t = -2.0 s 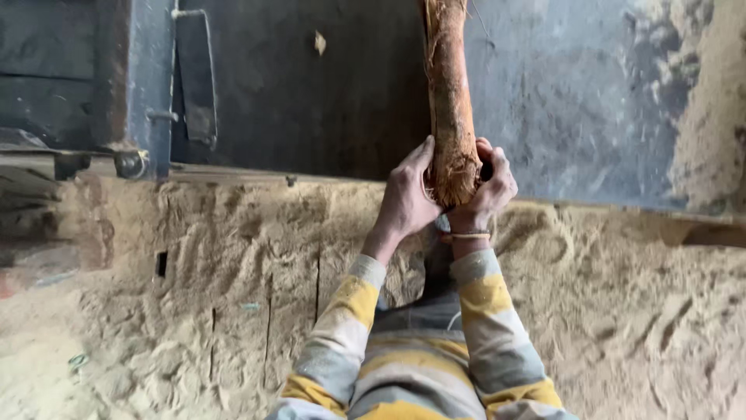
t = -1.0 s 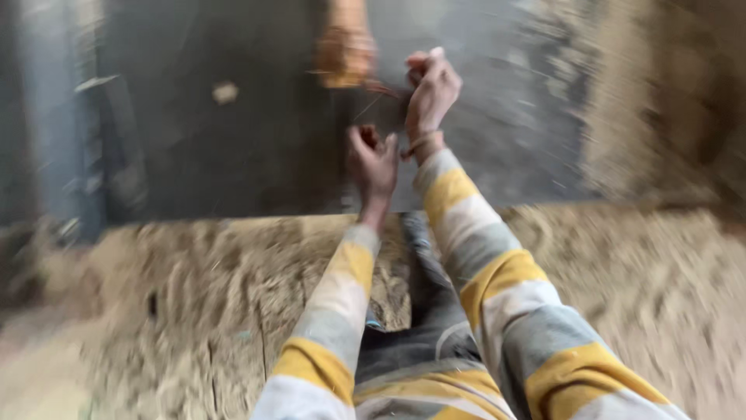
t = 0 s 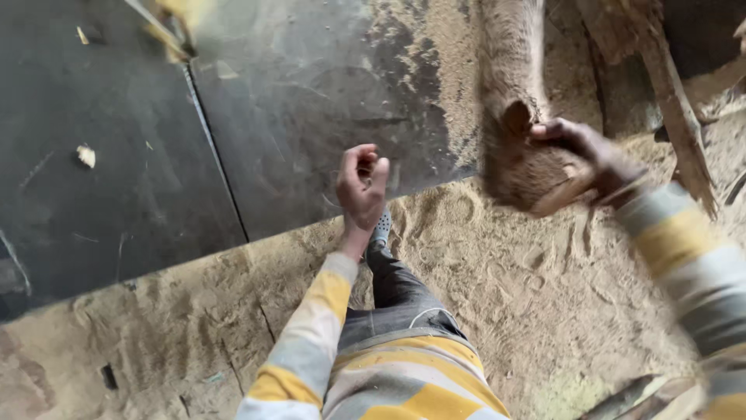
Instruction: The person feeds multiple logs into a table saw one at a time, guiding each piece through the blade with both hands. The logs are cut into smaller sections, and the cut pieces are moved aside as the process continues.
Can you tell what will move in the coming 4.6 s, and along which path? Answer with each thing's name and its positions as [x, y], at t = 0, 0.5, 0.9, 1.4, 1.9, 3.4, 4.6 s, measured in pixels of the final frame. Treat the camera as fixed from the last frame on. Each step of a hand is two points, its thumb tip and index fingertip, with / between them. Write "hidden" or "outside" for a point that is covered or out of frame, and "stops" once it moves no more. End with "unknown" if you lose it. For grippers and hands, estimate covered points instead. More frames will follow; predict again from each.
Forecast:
thick bent log with rough bark: [516, 93] [442, 69] [440, 42] [362, 136] [314, 193] [250, 107] [258, 63]
left hand: [381, 157]/[374, 149] [363, 152]/[328, 141] [367, 65]/[339, 52] [366, 246]/[403, 246] [345, 382]/[335, 320] [326, 225]/[245, 179] [285, 148]/[250, 109]
right hand: [542, 128]/[533, 131] [490, 112]/[497, 46] [508, 111]/[518, 25] [357, 230]/[411, 168] [383, 269]/[363, 269] [309, 178]/[321, 153] [321, 86]/[312, 82]

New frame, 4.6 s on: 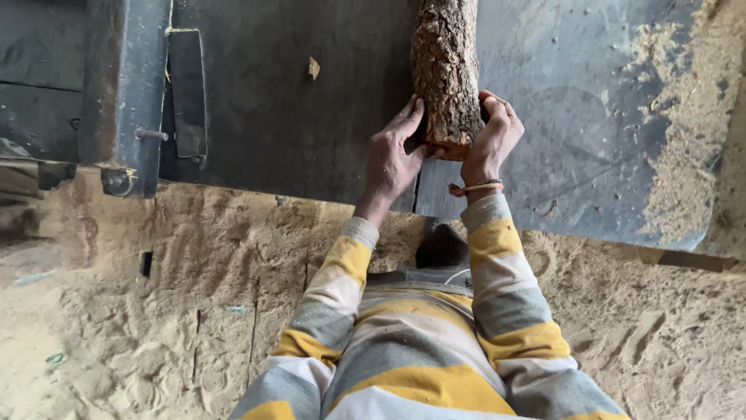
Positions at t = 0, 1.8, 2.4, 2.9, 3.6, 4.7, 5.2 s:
tan log with a branch stub: hidden hidden [473, 171] [430, 168] [457, 68] hidden hidden
dark brown bark-covered log: hidden hidden hidden [675, 119] [675, 119] [444, 202] [438, 117]
left hand: [431, 145]/[419, 98] [402, 167]/[404, 137] [438, 323]/[413, 266] [423, 305]/[391, 256] [450, 162]/[419, 115] [441, 332]/[412, 263] [430, 240]/[408, 195]

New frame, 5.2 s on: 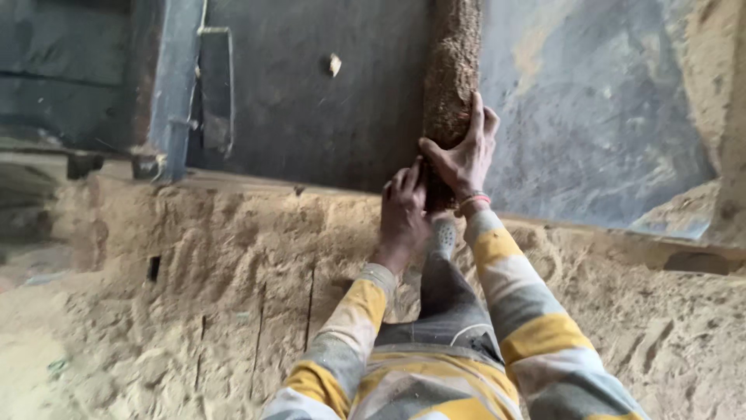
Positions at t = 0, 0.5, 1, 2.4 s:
dark brown bark-covered log: [452, 79] [447, 44] [446, 13] hidden
left hand: [443, 215]/[421, 170] [435, 145]/[416, 92] [434, 55]/[397, 35] [549, 233]/[524, 219]
right hand: [425, 144]/[481, 96] [463, 158]/[479, 135] [468, 146]/[478, 128] [471, 273]/[475, 265]

